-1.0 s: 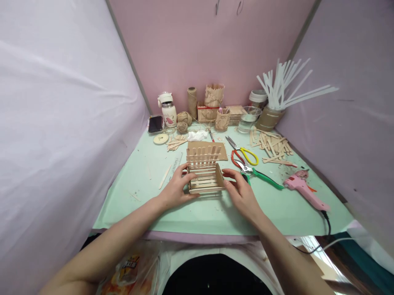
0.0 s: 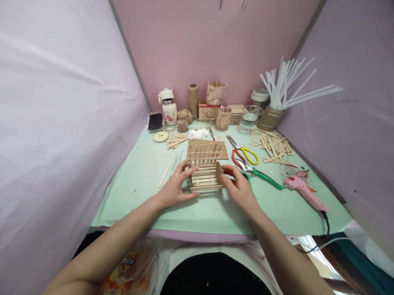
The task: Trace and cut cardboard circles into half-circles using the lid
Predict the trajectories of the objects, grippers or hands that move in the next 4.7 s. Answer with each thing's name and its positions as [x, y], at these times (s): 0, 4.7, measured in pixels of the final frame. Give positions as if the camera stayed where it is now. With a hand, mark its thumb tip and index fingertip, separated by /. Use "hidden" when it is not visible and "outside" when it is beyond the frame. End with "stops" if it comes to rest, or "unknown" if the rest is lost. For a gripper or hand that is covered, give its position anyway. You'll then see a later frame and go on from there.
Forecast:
wooden craft stick model: [204, 172] [136, 140]
left hand: [197, 195]/[198, 168] [147, 152]/[118, 141]

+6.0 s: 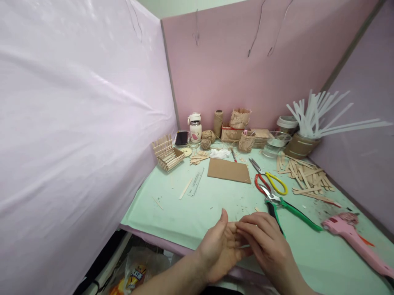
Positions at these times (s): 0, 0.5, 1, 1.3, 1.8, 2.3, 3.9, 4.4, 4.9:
left hand: [222, 205]/[249, 231] [248, 219]/[254, 224] [215, 189]/[216, 185] [223, 195]/[225, 189] [233, 208]/[235, 209] [231, 204]/[232, 208] unknown

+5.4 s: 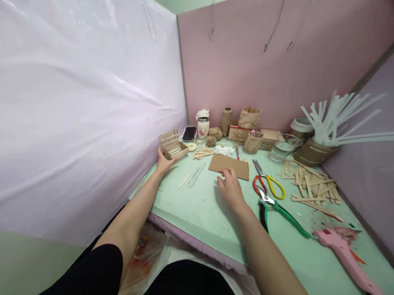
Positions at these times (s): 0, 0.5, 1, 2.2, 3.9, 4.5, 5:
wooden craft stick model: [173, 146] [180, 146] [183, 143] [174, 143] stops
brown cardboard sheet: [229, 166] [229, 166] [229, 166] [229, 166] [231, 165] [219, 197] [218, 197]
green-handled snips: [272, 206] [272, 206] [272, 206] [272, 206] [272, 206] [269, 206] [271, 194]
left hand: [179, 158]/[161, 145] [177, 147]/[171, 145] [181, 146]/[172, 141] [178, 155]/[163, 142] [210, 164]/[213, 161] [201, 196]/[203, 197] [201, 196]/[203, 196]
right hand: [221, 176]/[217, 172] [219, 177]/[215, 173] [218, 178]/[213, 174] [216, 179]/[212, 175] [257, 175]/[257, 172] [260, 216]/[268, 218] [263, 206]/[265, 212]

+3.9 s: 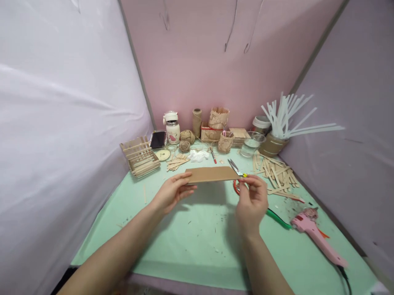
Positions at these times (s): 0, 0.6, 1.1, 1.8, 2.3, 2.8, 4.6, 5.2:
brown cardboard sheet: [212, 175] [205, 214] [204, 214] [203, 214] [202, 212] [204, 214] [208, 202] [213, 190]
green-handled snips: [272, 214] [254, 208] [253, 195] [252, 182] [250, 179] stops
left hand: [189, 179]/[192, 174] [185, 224]/[188, 223] [185, 224]/[187, 221] [184, 222]/[185, 220] [186, 223]/[185, 220] [186, 221]/[186, 219] [189, 206]/[191, 205] [197, 177]/[189, 168]
right hand: [242, 184]/[242, 181] [249, 224]/[256, 223] [249, 211]/[252, 217] [244, 186]/[250, 185] [218, 177]/[218, 178] [293, 168]/[278, 157] unknown

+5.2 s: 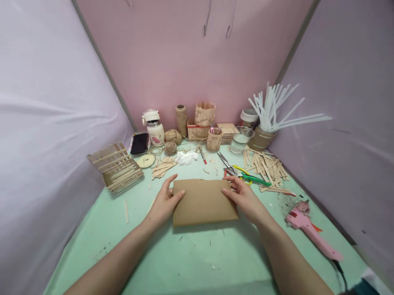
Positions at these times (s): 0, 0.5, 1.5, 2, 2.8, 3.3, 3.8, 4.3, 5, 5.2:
brown cardboard sheet: [204, 202] [208, 216] [195, 223] [203, 221] [211, 223] [215, 220] [210, 215] stops
round cream lid: [145, 161] [145, 161] [141, 161] [172, 120] [223, 153] [243, 196] [227, 216] [225, 214] [227, 213] [229, 213]
left hand: [185, 188]/[176, 176] [190, 203]/[188, 193] [187, 210]/[192, 200] [187, 211]/[194, 202] [169, 147]/[171, 146] [206, 240]/[207, 205] [216, 240]/[211, 209] [215, 238]/[216, 210] [217, 238]/[217, 204] [225, 239]/[231, 211]
right hand: [224, 186]/[224, 180] [225, 184]/[229, 195] [142, 163]/[143, 156] [168, 128]/[178, 117] [220, 156]/[224, 146] [237, 208]/[244, 185] [226, 229]/[226, 201] [229, 231]/[236, 203] [230, 232]/[240, 200] [243, 231]/[248, 206]

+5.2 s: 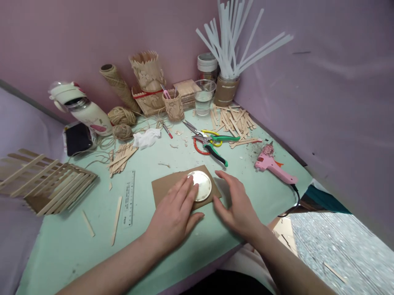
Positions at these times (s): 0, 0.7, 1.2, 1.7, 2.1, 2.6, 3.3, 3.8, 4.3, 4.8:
red and silver pen: [167, 129] [167, 129] [167, 129] [167, 129] [167, 129] [167, 129] [168, 130] [200, 130] [189, 156] [186, 159]
left hand: [200, 210]/[200, 183] [200, 197]/[204, 183] [197, 197]/[202, 185] [201, 196]/[204, 184] [203, 198]/[205, 184] [205, 197]/[204, 184] stops
right hand: [216, 196]/[216, 172] [221, 200]/[213, 190] [221, 200]/[214, 191] [221, 200]/[213, 192] [220, 200]/[211, 193] [204, 163]/[199, 162] [161, 137]/[163, 135] [181, 130]/[190, 133] [174, 154]/[183, 161] [171, 156]/[179, 163]

